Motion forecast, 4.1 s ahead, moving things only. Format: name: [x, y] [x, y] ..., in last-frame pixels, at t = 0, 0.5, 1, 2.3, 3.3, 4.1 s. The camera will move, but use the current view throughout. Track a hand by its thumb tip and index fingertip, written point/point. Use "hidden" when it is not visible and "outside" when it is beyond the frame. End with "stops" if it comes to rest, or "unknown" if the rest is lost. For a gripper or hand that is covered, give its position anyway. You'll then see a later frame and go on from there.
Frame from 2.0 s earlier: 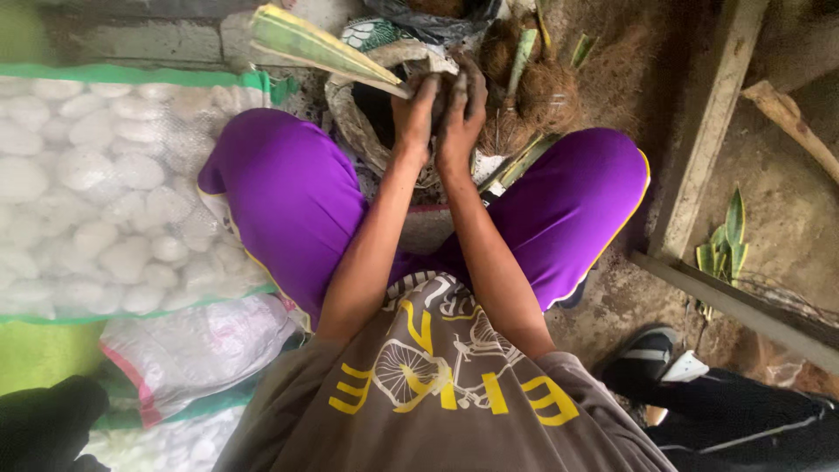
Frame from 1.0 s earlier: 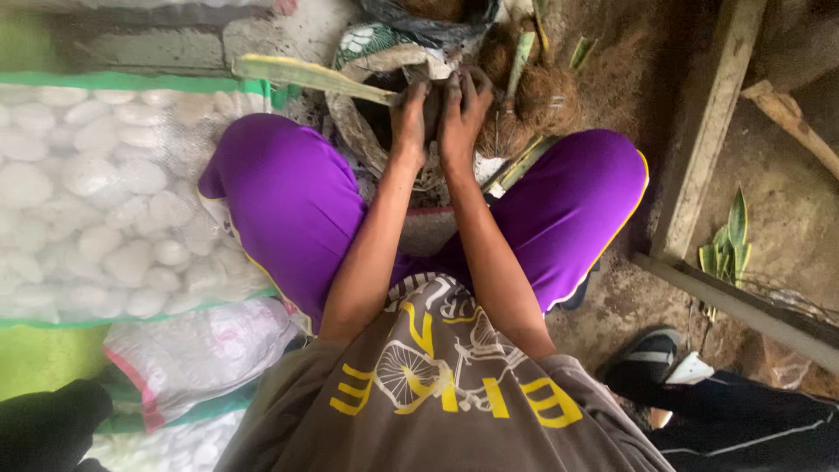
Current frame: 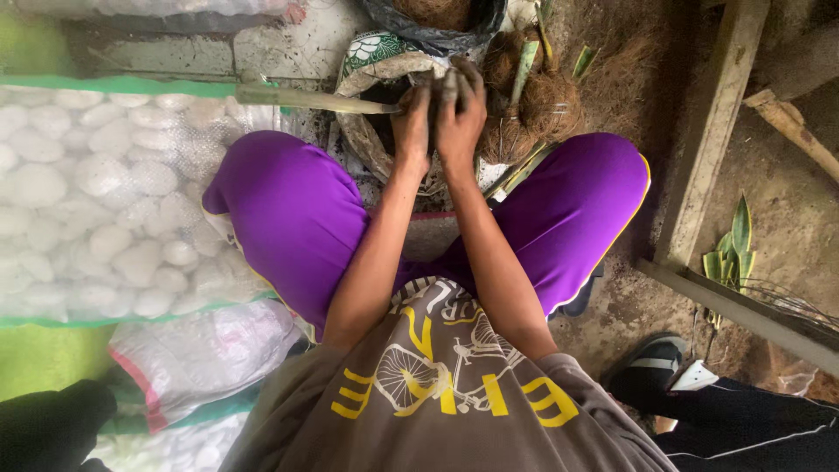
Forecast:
left hand: [430, 60]/[442, 64] [465, 79]/[448, 61] [460, 52]/[414, 5] [445, 55]/[445, 48] [434, 54]/[437, 45] [476, 51]/outside
right hand: [449, 66]/[443, 55] [489, 64]/[465, 54] [468, 59]/[438, 77] [477, 67]/[462, 46] [453, 68]/[459, 49] [468, 55]/[442, 63]

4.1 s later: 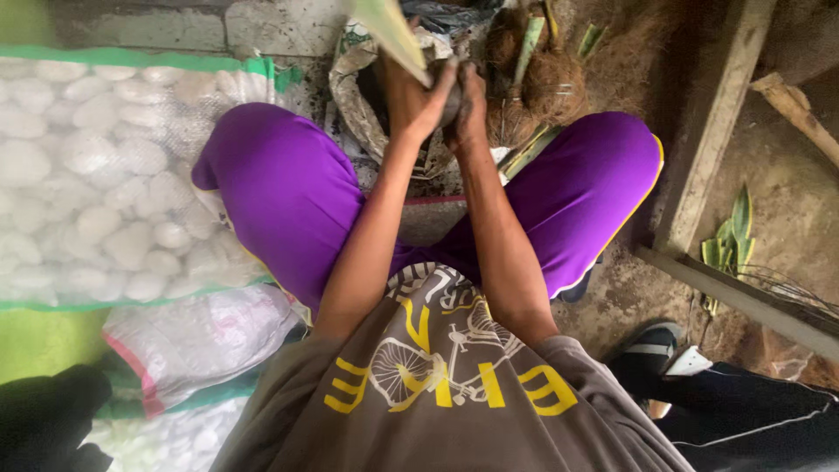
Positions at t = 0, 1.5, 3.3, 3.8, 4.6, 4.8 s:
snake plant with soil root ball: [443, 94] [436, 90] [445, 86] [448, 89] [392, 72] [393, 76]
left hand: [479, 26]/outside [449, 23]/[449, 24] unknown
right hand: [470, 31]/[443, 40] [463, 35]/[491, 16] [476, 39]/[461, 29] [504, 53]/[474, 9] [390, 98]/[438, 55] [405, 93]/[429, 72]

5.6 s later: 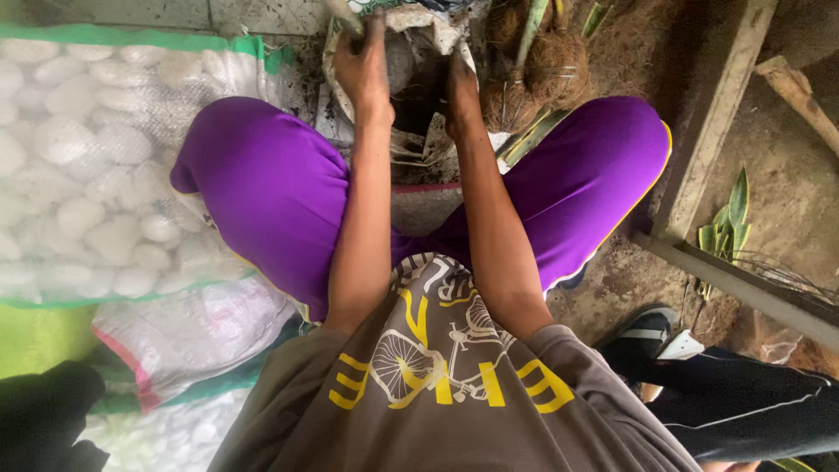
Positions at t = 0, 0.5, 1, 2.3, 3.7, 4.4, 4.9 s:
snake plant with soil root ball: [391, 58] [399, 50] [417, 52] [426, 48] [432, 63] [429, 61] [420, 56]
left hand: outside outside outside outside [445, 2]/outside outside outside
right hand: [451, 23]/[450, 34] [445, 40]/outside [429, 45]/[437, 9] [458, 13]/outside [460, 34]/outside [473, 22]/outside [450, 28]/outside

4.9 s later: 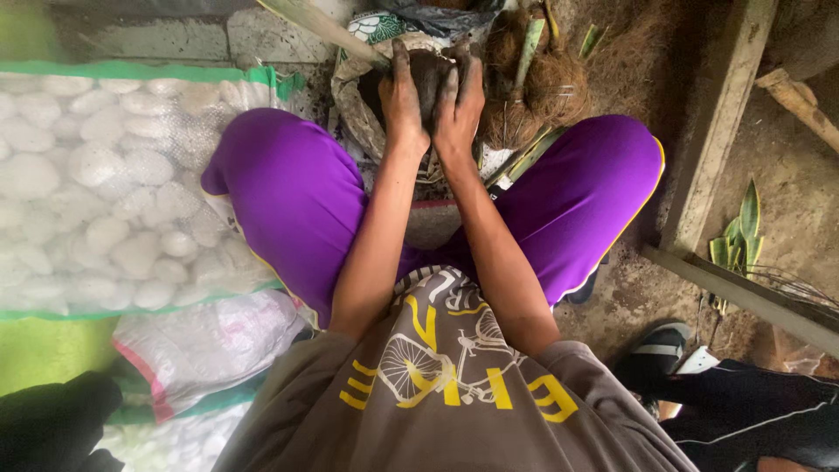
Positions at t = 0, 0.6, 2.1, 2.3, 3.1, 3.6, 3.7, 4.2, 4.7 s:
snake plant with soil root ball: [423, 79] [430, 87] [445, 92] [444, 98] [438, 76] [449, 97] [446, 100] [436, 84] [430, 84]
left hand: [396, 19]/[394, 11] [417, 23]/[422, 23] [476, 65]/[472, 60] [471, 67]/[463, 75] [461, 30]/[447, 33] [471, 46]/[467, 15] [472, 45]/outside [435, 25]/[431, 13] [436, 40]/[425, 26]
right hand: [451, 53]/[459, 24] [454, 44]/[483, 12] [478, 52]/[453, 22] [475, 57]/[438, 36] [476, 58]/[452, 30] [487, 55]/[452, 43] [476, 55]/[448, 51] [480, 51]/[480, 29] [448, 61]/[448, 32]

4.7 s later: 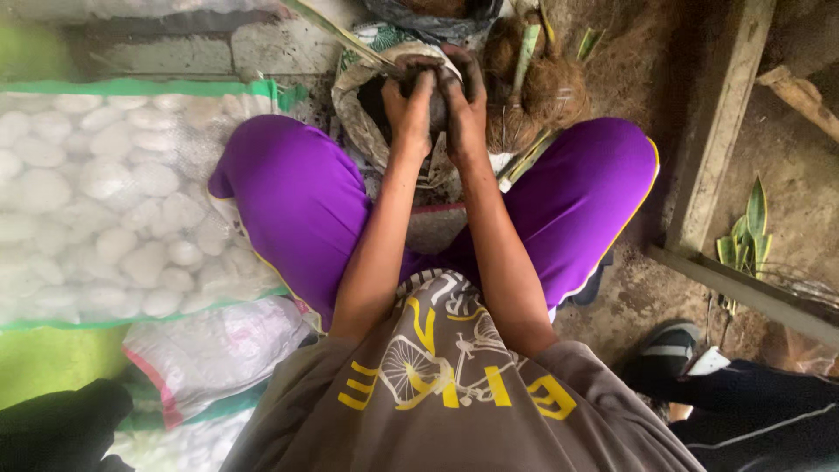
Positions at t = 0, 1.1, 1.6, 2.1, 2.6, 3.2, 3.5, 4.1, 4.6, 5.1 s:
left hand: [433, 48]/[422, 35] [425, 43]/[440, 41] [439, 55]/[440, 45] [421, 55]/[426, 54] [420, 31]/[414, 35] [423, 55]/[434, 33] [399, 47]/[428, 38] [427, 58]/[434, 57] [444, 58]/[447, 53] [419, 42]/[422, 46]
right hand: [446, 68]/[446, 40] [471, 62]/[460, 51] [471, 73]/[481, 40] [472, 61]/[434, 47] [478, 53]/[454, 70] [438, 75]/[457, 49] [425, 90]/[445, 55] [466, 69]/[467, 46] [468, 65]/[446, 40] [446, 68]/[448, 55]

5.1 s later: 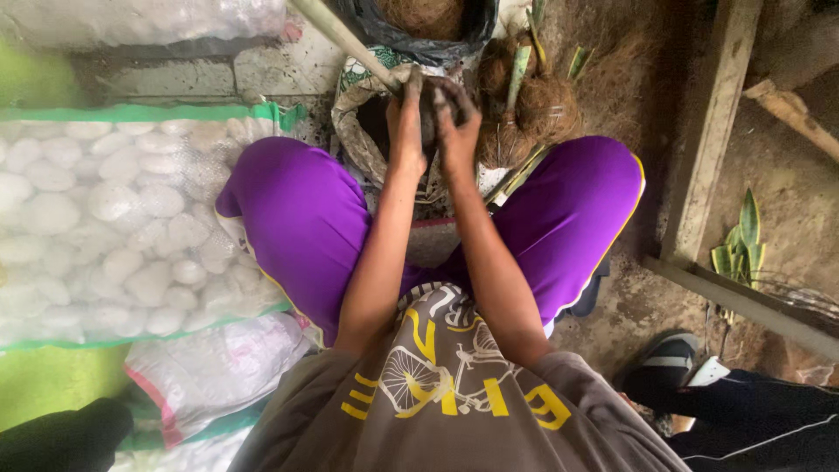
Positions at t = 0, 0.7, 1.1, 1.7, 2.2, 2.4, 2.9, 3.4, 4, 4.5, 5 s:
snake plant with soil root ball: [425, 110] [436, 114] [431, 116] [431, 115] [441, 122] [444, 128] [426, 118] [429, 127] [433, 123] [425, 116] [435, 125]
left hand: [415, 63]/[418, 66] [439, 75]/[428, 67] [444, 66]/[406, 37] [444, 74]/[444, 74] [459, 88]/[429, 25] [469, 90]/[436, 25] [419, 74]/[429, 66] [434, 70]/[405, 29] [440, 72]/[440, 71] [417, 69]/[427, 73] [444, 82]/[440, 69]
right hand: [442, 88]/[443, 74] [464, 75]/[458, 59] [449, 79]/[448, 83] [462, 88]/[456, 58] [468, 83]/[435, 77] [460, 86]/[454, 89] [442, 89]/[463, 46] [449, 79]/[433, 81] [464, 80]/[443, 62] [461, 83]/[452, 58] [466, 78]/[441, 61]

